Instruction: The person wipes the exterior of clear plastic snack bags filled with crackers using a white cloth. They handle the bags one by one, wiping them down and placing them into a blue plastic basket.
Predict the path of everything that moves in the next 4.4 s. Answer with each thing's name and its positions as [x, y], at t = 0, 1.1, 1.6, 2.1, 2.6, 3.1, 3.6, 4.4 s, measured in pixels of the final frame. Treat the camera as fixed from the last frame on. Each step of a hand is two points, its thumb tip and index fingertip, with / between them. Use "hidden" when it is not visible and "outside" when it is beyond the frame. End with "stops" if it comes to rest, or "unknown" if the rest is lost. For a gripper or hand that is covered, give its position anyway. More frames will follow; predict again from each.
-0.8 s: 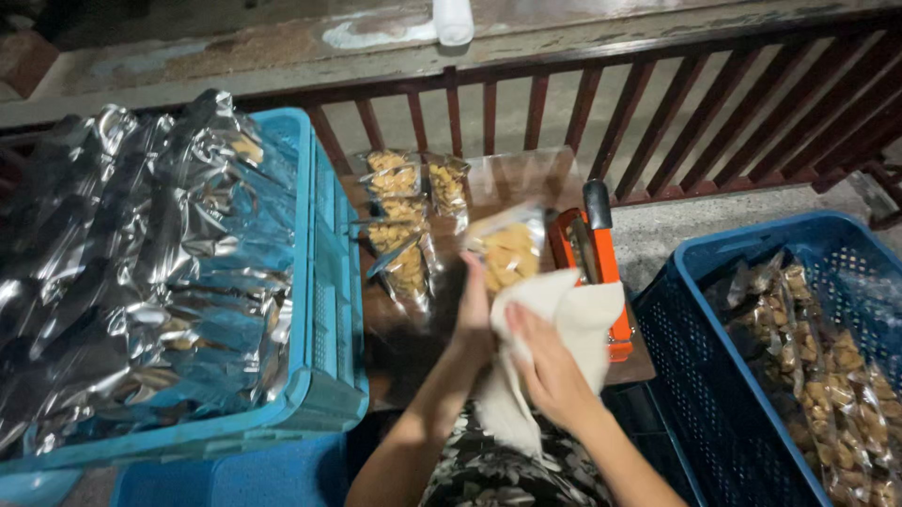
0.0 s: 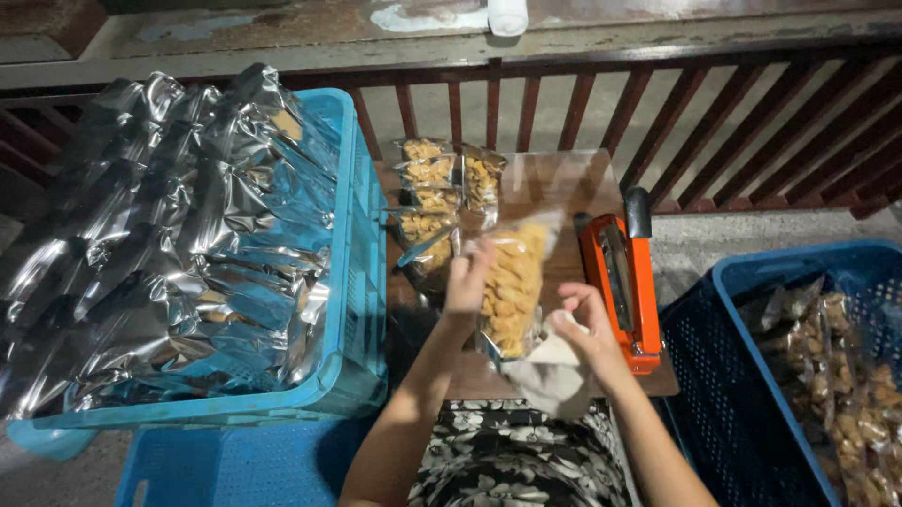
white cloth: [552, 369] [510, 266] [423, 317] [350, 306] [335, 319] [454, 339] [556, 416] [593, 387]
clear bag of crackers: [510, 289] [478, 192] [473, 202] stops
clear bag of crackers: hidden hidden hidden hidden [280, 237] [403, 284] [478, 445] [502, 460]
left hand: [492, 241]/[505, 238] [452, 230]/[441, 208] [394, 246]/[391, 226] [208, 218]/[192, 217] [306, 248]/[298, 252] [367, 287]/[315, 233] [467, 331]/[474, 341] [507, 348]/[504, 344]
right hand: [554, 322]/[558, 292] [503, 197]/[505, 196] [446, 306]/[423, 274] [408, 235]/[371, 236] [332, 285]/[319, 241] [486, 298]/[491, 271] [565, 354]/[558, 329] [563, 390]/[561, 330]

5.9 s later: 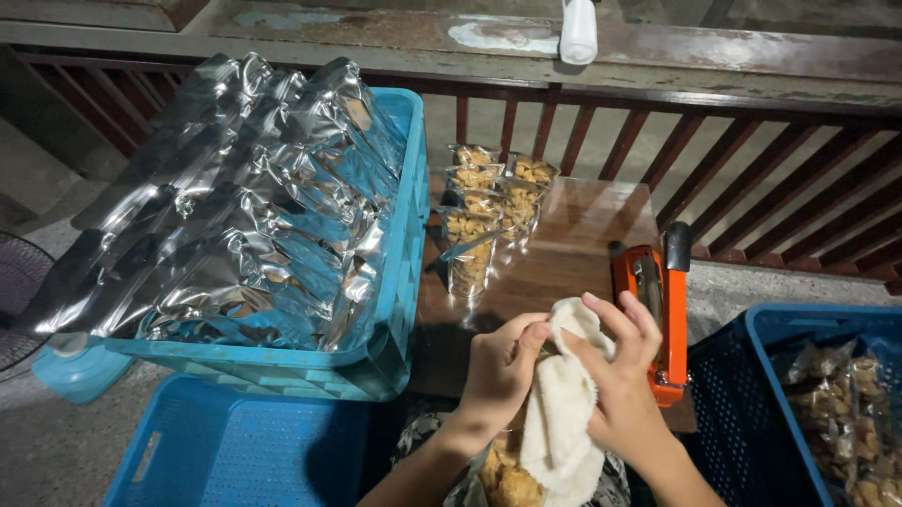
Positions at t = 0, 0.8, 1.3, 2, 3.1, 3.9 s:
white cloth: [564, 401] [580, 397] [607, 330] [574, 374] [584, 332] [551, 362]
clear bag of crackers: [507, 465] [517, 411] [513, 376] [511, 409] [511, 357] [516, 306]
left hand: [543, 320]/[551, 317] [529, 312]/[551, 319] [530, 308]/[531, 308] [538, 300]/[541, 302] [487, 256]/[502, 261] [519, 291]/[515, 254]
right hand: [550, 380]/[556, 334] [592, 357]/[584, 331] [589, 336]/[589, 303] [559, 329]/[564, 315] [575, 325]/[567, 314] [524, 327]/[533, 290]

